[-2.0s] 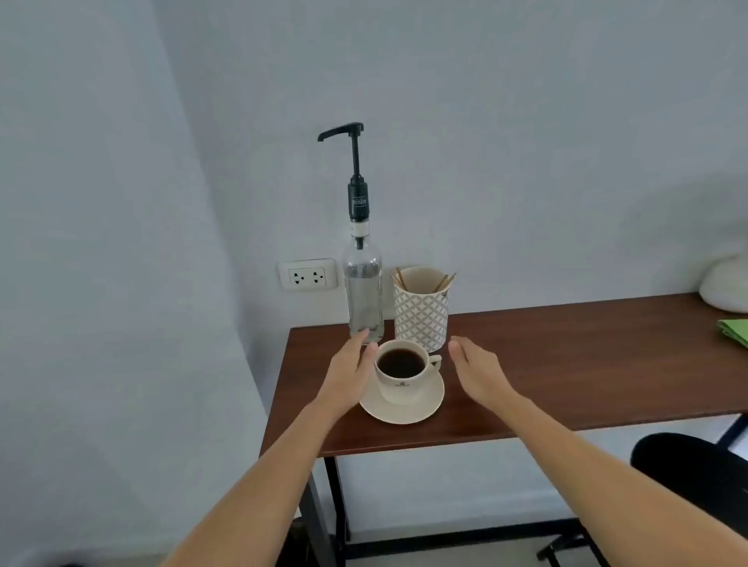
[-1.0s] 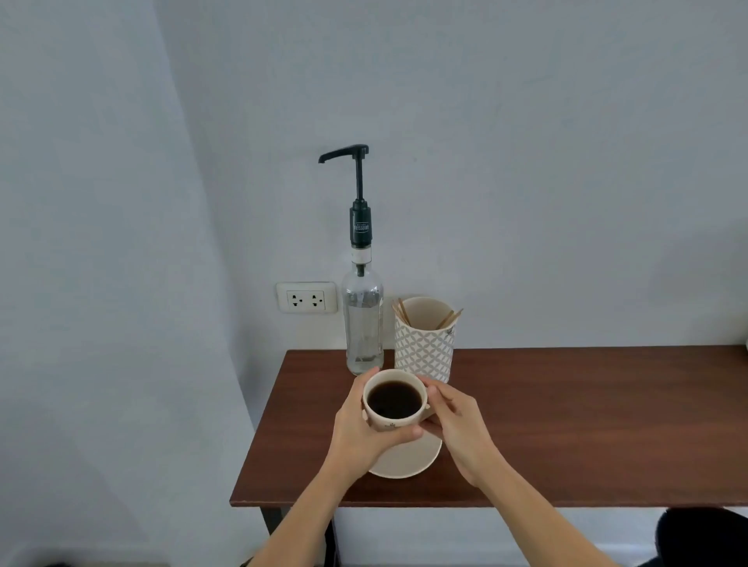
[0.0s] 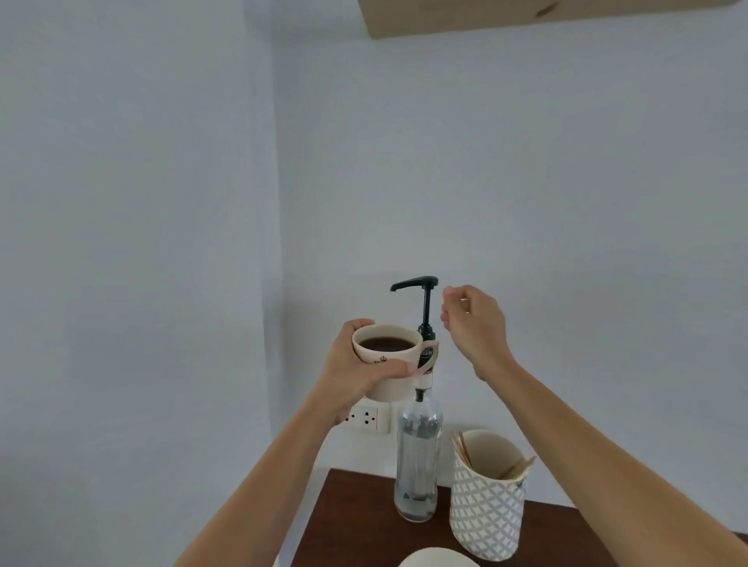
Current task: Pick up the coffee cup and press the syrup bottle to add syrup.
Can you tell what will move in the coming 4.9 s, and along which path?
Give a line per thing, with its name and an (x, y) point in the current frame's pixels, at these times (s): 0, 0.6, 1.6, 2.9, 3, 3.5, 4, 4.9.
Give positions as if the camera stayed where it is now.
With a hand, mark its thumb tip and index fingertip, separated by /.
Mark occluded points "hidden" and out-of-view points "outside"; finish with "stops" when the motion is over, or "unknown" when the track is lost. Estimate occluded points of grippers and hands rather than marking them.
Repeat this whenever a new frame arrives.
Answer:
white coffee cup: (388, 360) (381, 338) stops
left hand: (415, 373)/(382, 327) (404, 346)/(379, 311) (402, 342)/(378, 309) stops
right hand: (448, 287)/(439, 303) (416, 276)/(408, 287) (420, 283)/(407, 296) (417, 284)/(410, 295) (417, 277)/(410, 289) (417, 280)/(410, 289) (417, 283)/(408, 292) (417, 288)/(410, 298)

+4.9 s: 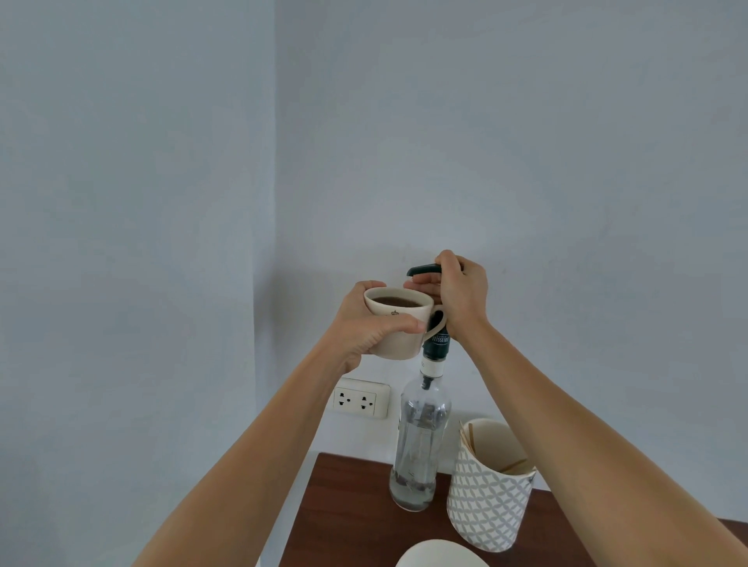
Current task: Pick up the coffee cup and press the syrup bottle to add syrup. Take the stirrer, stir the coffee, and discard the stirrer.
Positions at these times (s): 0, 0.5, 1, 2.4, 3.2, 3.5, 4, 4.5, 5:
white coffee cup: (397, 321) (393, 324) (411, 423) outside outside outside stops
wooden stirrer: hidden hidden hidden hidden (526, 460) (523, 464) (495, 435) (548, 410) outside
left hand: (425, 326)/(393, 288) (426, 334)/(388, 289) (451, 458)/(407, 382) outside/(449, 549) outside/(456, 543) outside/(456, 542) outside/(450, 539) outside/(451, 540) outside/(450, 541)
right hand: (437, 265)/(429, 277) (463, 262)/(453, 284) (463, 389)/(429, 397) outside/(472, 558) (526, 444)/(527, 466) (541, 454)/(538, 456) (502, 410)/(507, 398) (577, 362)/(575, 367) (497, 525)/(501, 527)

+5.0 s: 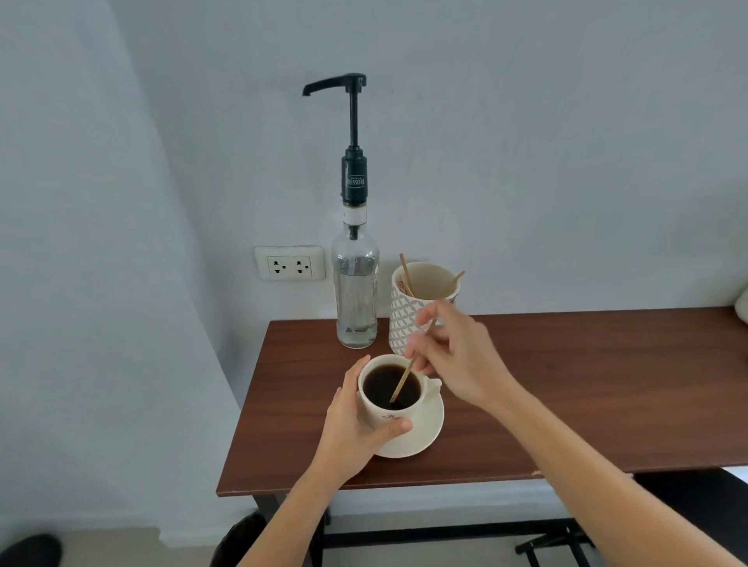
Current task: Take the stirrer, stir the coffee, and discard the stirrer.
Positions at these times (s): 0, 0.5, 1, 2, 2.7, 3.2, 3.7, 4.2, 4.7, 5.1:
wooden stirrer: (410, 366) (393, 360) (403, 340) (419, 364) (417, 346) (412, 352) (443, 339) (421, 335) (134, 487) (196, 515)
left hand: (418, 421)/(381, 355) (418, 422)/(380, 354) (418, 424)/(382, 355) (418, 423)/(381, 355) (417, 423)/(383, 357) (415, 423)/(382, 358) (417, 420)/(380, 359) (229, 383)/(238, 359) (135, 377)/(117, 350) (155, 371)/(131, 346)
right hand: (415, 333)/(418, 333) (400, 326)/(401, 340) (412, 311)/(408, 329) (426, 325)/(421, 341) (423, 320)/(418, 333) (425, 316)/(418, 328) (462, 305)/(450, 313) (460, 313)/(447, 320) (149, 479)/(147, 482) (206, 502)/(211, 498)

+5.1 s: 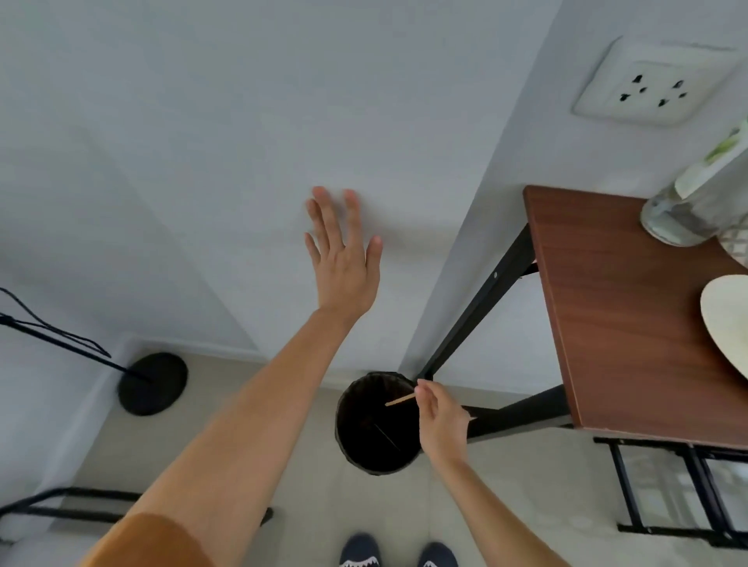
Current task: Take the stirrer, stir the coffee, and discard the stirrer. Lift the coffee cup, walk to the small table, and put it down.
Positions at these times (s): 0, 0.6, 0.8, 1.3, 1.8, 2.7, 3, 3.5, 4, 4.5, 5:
white saucer: (727, 321) (727, 321) (727, 321) (726, 339) (745, 380) outside outside hidden hidden hidden hidden
left hand: (374, 234)/(341, 194) (404, 238)/(358, 194) (577, 260)/(531, 202) outside/(735, 300) outside outside outside unknown
right hand: (420, 388)/(416, 382) (487, 388)/(472, 361) outside outside outside outside outside unknown

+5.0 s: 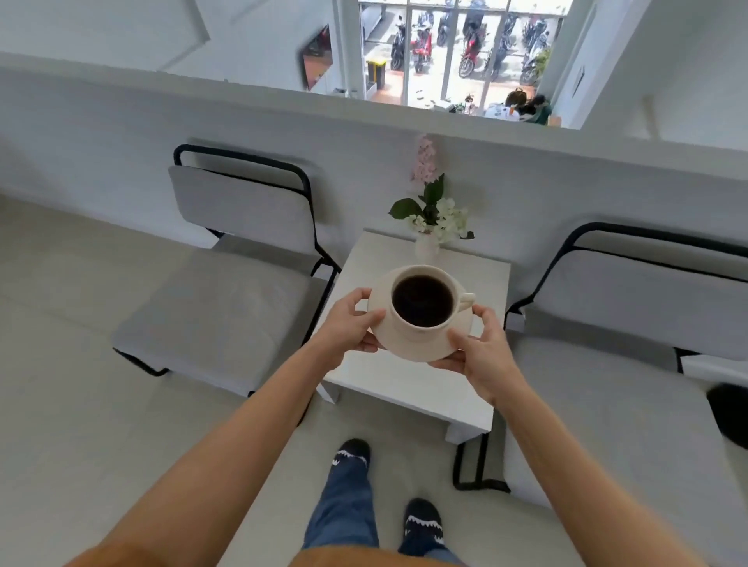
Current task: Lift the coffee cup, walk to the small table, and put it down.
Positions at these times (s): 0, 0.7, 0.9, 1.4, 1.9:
white coffee cup: (422, 304) (411, 315) (411, 328) (405, 337) (406, 335)
white saucer: (418, 316) (411, 316) (410, 327) (405, 336) (406, 334)
left hand: (383, 309)/(383, 298) (389, 305)/(392, 298) (390, 318)/(393, 312) (386, 331)/(386, 327) (385, 329)/(379, 328)
right hand: (449, 333)/(458, 307) (423, 329)/(441, 321) (423, 341)/(438, 332) stops

